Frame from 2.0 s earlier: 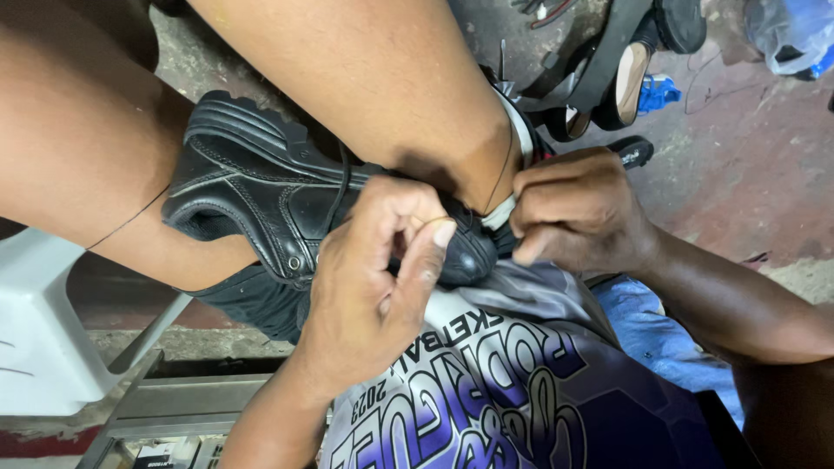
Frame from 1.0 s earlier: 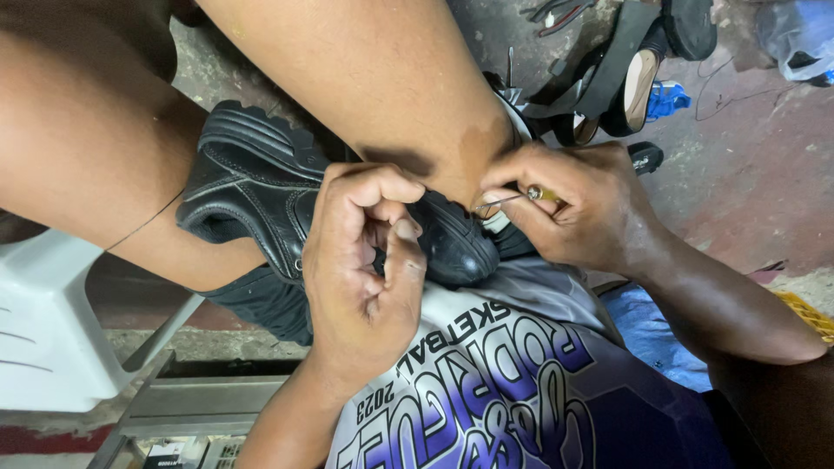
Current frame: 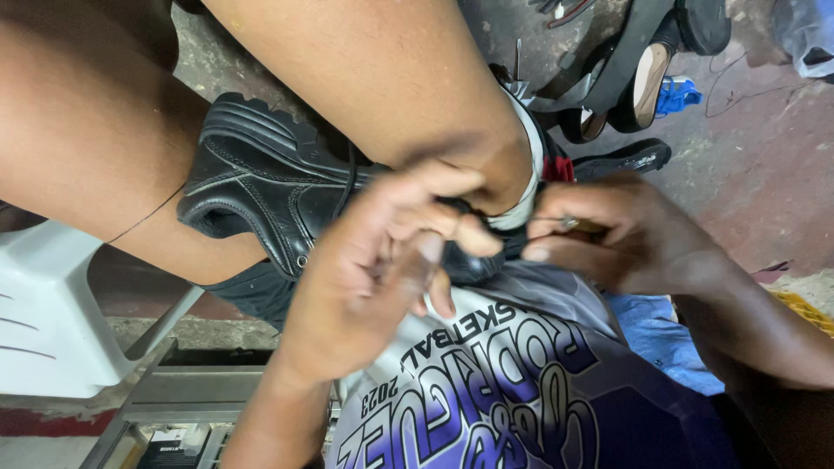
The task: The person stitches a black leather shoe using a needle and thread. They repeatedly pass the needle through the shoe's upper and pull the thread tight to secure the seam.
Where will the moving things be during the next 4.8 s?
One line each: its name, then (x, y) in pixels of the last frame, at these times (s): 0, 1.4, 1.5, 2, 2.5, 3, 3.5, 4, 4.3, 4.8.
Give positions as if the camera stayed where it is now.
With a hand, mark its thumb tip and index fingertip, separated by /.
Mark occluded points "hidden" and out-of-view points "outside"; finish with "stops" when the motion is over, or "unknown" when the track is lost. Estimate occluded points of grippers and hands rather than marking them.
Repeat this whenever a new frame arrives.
black leather shoe: (319, 198) (319, 198) (337, 220) (333, 229) (329, 224) (398, 238) (401, 249) (339, 212) (289, 218) (304, 224)
stitching awl with wooden handle: (571, 225) (590, 233) (551, 250) (519, 246) (517, 243) (566, 262) (530, 258) (487, 252) (455, 248) (522, 237)
black thread: (508, 224) (512, 197) (512, 188) (143, 242) (214, 291) (258, 287) (270, 279) (201, 284) (170, 293) (166, 301)
left hand: (437, 263)/(464, 171) (268, 304)/(239, 279) (301, 313)/(278, 291) (297, 307)/(274, 289) (84, 368)/(57, 378) (401, 287)/(382, 263) (405, 277)/(406, 260) (347, 280)/(342, 245) (331, 278)/(332, 254) (328, 285)/(314, 274)
right hand: (523, 259)/(541, 248) (574, 262)/(556, 195) (511, 300)/(506, 219) (467, 285)/(475, 220) (465, 282)/(471, 217) (519, 302)/(531, 220) (514, 317)/(515, 215) (519, 223)/(525, 245) (412, 255)/(447, 262) (410, 214)/(452, 235)

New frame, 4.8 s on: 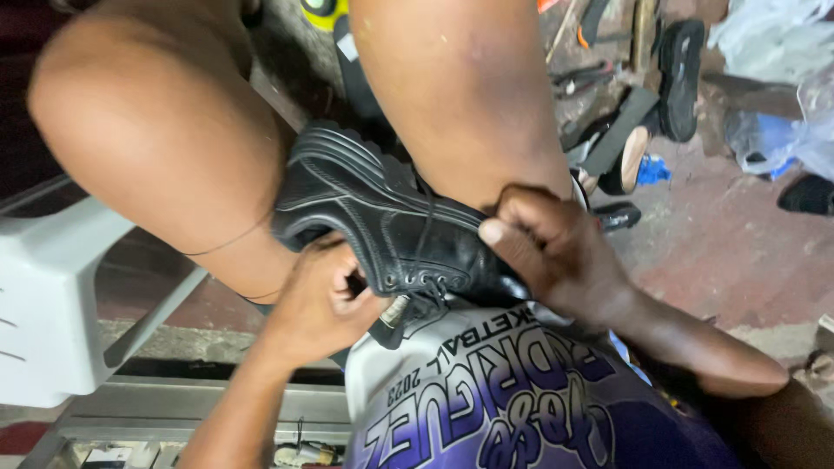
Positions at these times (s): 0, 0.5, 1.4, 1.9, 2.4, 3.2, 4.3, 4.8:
black leather shoe: (397, 234) (386, 232) (384, 235) (377, 220) (375, 215) (384, 222) (396, 233) (398, 230)
stitching awl with wooden handle: (581, 263) (631, 259) (518, 263) (511, 258) (508, 253) (525, 262) (532, 265) (525, 270)
black thread: (261, 296) (555, 199) (555, 199) (555, 199) (555, 199) (300, 279) (275, 299) (306, 286)
left hand: (395, 294)/(383, 282) (454, 289)/(458, 278) (455, 295)/(463, 263) (456, 291)/(466, 273) (470, 286)/(446, 275) (386, 316)/(388, 303) (356, 284)/(366, 297) (417, 287)/(418, 269)
right hand: (484, 235)/(515, 257) (593, 244)/(566, 221) (574, 280)/(533, 253) (562, 290)/(529, 257) (551, 277)/(533, 257) (555, 281)/(547, 266) (550, 280)/(544, 257) (556, 279)/(540, 268)

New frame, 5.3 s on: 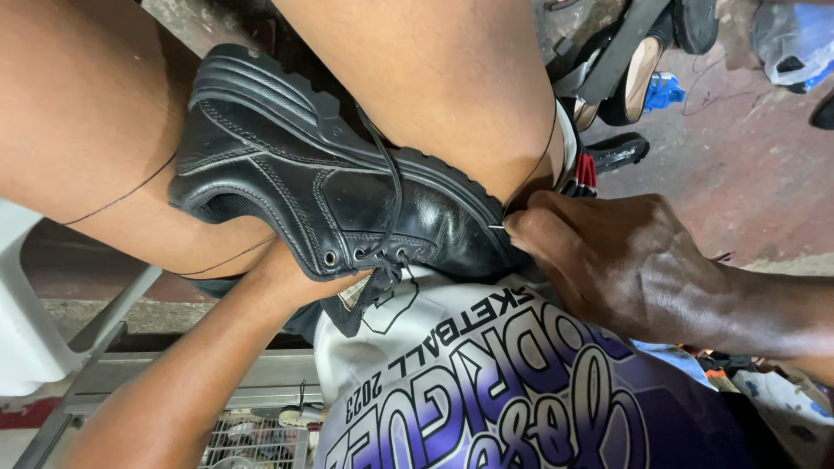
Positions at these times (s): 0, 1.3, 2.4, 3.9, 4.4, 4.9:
black leather shoe: (341, 185) (351, 187) (351, 187) (407, 212) (345, 224) (354, 223)
stitching awl with wooden handle: (502, 228) (617, 201) (648, 221) (609, 229) (538, 227) (553, 234)
black thread: (232, 258) (524, 192) (539, 213) (197, 180) (158, 198) (167, 194)
left hand: (393, 245)/(398, 212) (290, 284)/(279, 265) (522, 272)/(548, 157) (307, 284)/(315, 288) (64, 287)/(59, 344) (378, 269)/(348, 248)
right hand: (543, 251)/(527, 229) (571, 225)/(662, 201) (587, 249)/(595, 251) (536, 255)/(555, 193) (481, 266)/(490, 203) (492, 271)/(500, 191)

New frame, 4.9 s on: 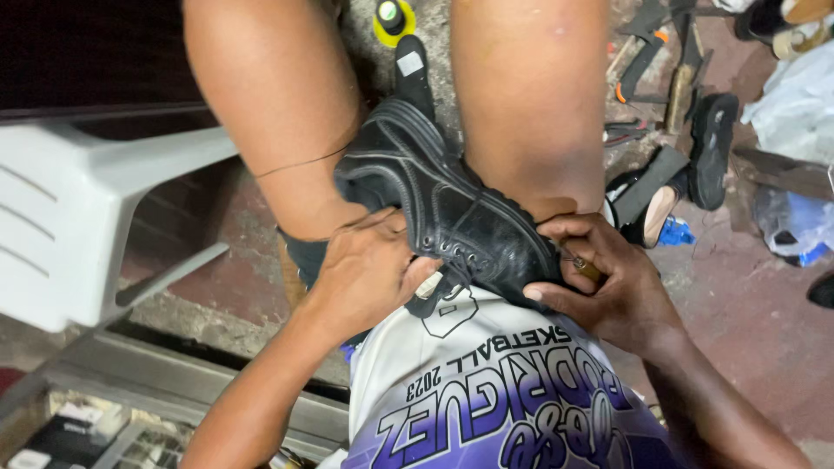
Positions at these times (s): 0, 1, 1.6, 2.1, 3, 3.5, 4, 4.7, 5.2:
black leather shoe: (446, 211) (449, 201) (417, 180) (453, 191) (435, 192) (430, 184) (420, 169) (439, 208) (438, 206)
stitching awl with wooden handle: (585, 267) hidden (535, 217) (690, 149) (541, 241) (531, 244) (559, 248) (597, 253) (590, 255)
black thread: (300, 163) (290, 160) (294, 182) (583, 194) (571, 194) (571, 194) (571, 194) (292, 162) (288, 166)
left hand: (439, 263)/(419, 241) (431, 256)/(432, 243) (419, 262)/(388, 257) (492, 252)/(478, 241) (462, 260)/(459, 243) (470, 272)/(496, 256) (479, 271)/(467, 248) (377, 273)/(360, 252) (278, 231)/(290, 239)
right hand: (528, 291)/(547, 226) (628, 233)/(616, 255) (502, 205)/(531, 228) (692, 172)/(674, 170) (592, 277)/(562, 236) (581, 273)/(540, 238) (555, 258)/(552, 251) (569, 265)/(574, 245) (567, 268)/(564, 245)

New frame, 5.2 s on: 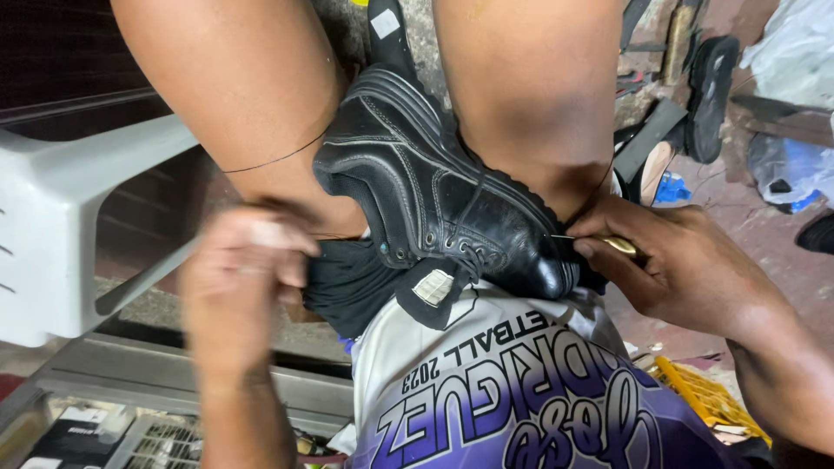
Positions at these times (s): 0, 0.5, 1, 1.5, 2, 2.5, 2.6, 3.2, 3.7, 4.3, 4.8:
black leather shoe: (443, 198) (449, 197) (442, 202) (399, 189) (360, 185) (405, 194) (405, 190) (510, 143) stops
stitching awl with wooden handle: (610, 244) (616, 248) (578, 246) (534, 235) (535, 233) (537, 231) (542, 226) (635, 225) (624, 223) (632, 244) (681, 137)
black thread: (274, 160) (286, 153) (377, 237) (541, 185) (514, 185) (554, 181) (548, 172) (552, 196) (559, 218) (552, 248) (558, 190)
left hand: (269, 234)/(282, 241) (372, 281)/(352, 240) (374, 250)/(370, 250) (404, 256)/(410, 223) (389, 240)/(397, 209) (405, 263)/(409, 229) (413, 258)/(414, 226) (520, 266)/(517, 225) (577, 232)/(587, 207) (538, 222)/(571, 164) (585, 295)/(565, 121)
right hand: (584, 259)/(581, 234) (582, 262)/(586, 239) (569, 249)/(570, 245) (561, 273)/(555, 246) (562, 269)/(552, 245) (575, 237)/(557, 212) (582, 230)/(566, 200) (601, 249)/(692, 231) (601, 250)/(666, 227) (589, 267)/(584, 256) (698, 152)/(699, 134)

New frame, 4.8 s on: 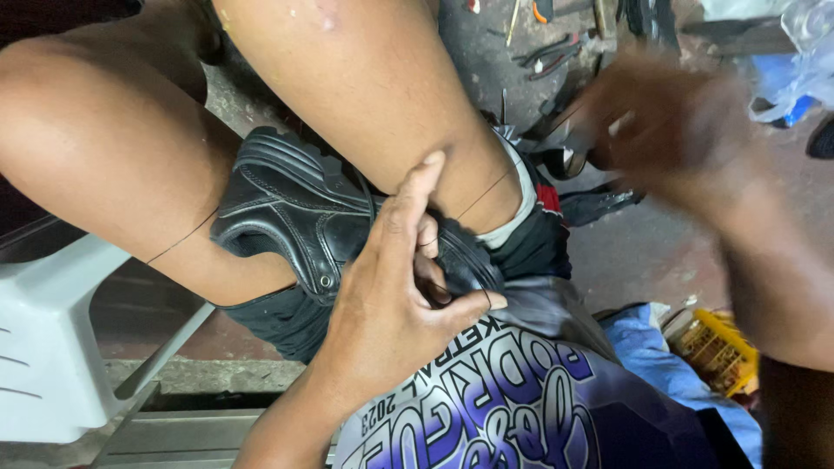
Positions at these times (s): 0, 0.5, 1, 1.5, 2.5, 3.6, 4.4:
black leather shoe: (328, 221) (328, 221) (337, 237) (338, 234) (340, 228) (323, 235) (312, 215)
stitching awl with wooden handle: (573, 120) (491, 258) (511, 244) (505, 240) (546, 236) (437, 231) (580, 229)
black thread: (482, 195) (505, 173) (176, 244) (249, 290) (232, 298) (477, 161) (470, 161)
left hand: (498, 309)/(426, 151) (472, 287)/(454, 199) (337, 293)/(318, 300) (78, 312)/(72, 349) (350, 283)/(348, 271) (371, 295)/(371, 277) (390, 269)/(384, 248)
right hand: (593, 130)/(590, 112) (517, 252)/(493, 219) (466, 291)/(463, 217) (457, 278)/(459, 221) (518, 248)/(521, 253) (398, 229)/(437, 232) (545, 211)/(515, 195)

